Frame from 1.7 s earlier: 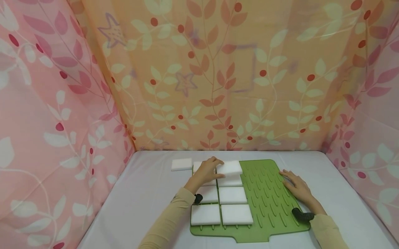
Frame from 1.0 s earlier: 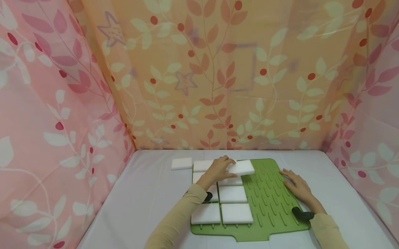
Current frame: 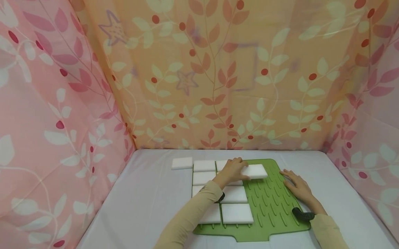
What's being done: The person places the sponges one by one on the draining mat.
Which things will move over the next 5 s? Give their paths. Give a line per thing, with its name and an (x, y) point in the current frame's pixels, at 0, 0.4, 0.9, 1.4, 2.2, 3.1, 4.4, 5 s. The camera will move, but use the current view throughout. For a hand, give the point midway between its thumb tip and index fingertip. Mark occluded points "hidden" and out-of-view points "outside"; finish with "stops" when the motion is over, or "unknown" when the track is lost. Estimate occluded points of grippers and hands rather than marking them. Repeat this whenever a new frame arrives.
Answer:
left hand: (249, 174) (252, 176) (252, 177) (252, 176) (237, 169) (217, 164) (193, 163) (185, 164)

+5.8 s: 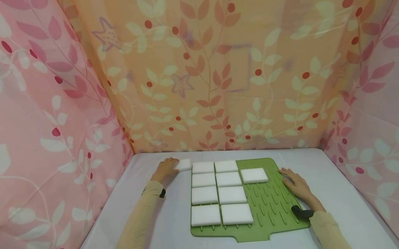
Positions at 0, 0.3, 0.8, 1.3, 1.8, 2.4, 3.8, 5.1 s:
white rectangular sponge: (181, 165) (181, 164) (181, 163) (184, 162) (190, 161) (199, 163) (221, 170) (241, 176)
left hand: (177, 167) (177, 166) (178, 165) (180, 165) (186, 164) (196, 165) (219, 173) (238, 179)

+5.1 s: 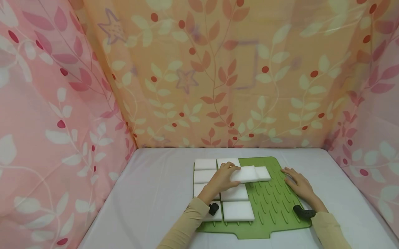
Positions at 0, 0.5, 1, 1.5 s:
white rectangular sponge: (244, 174) (254, 180) (261, 183) (264, 188)
left hand: (241, 177) (251, 182) (258, 186) (261, 191)

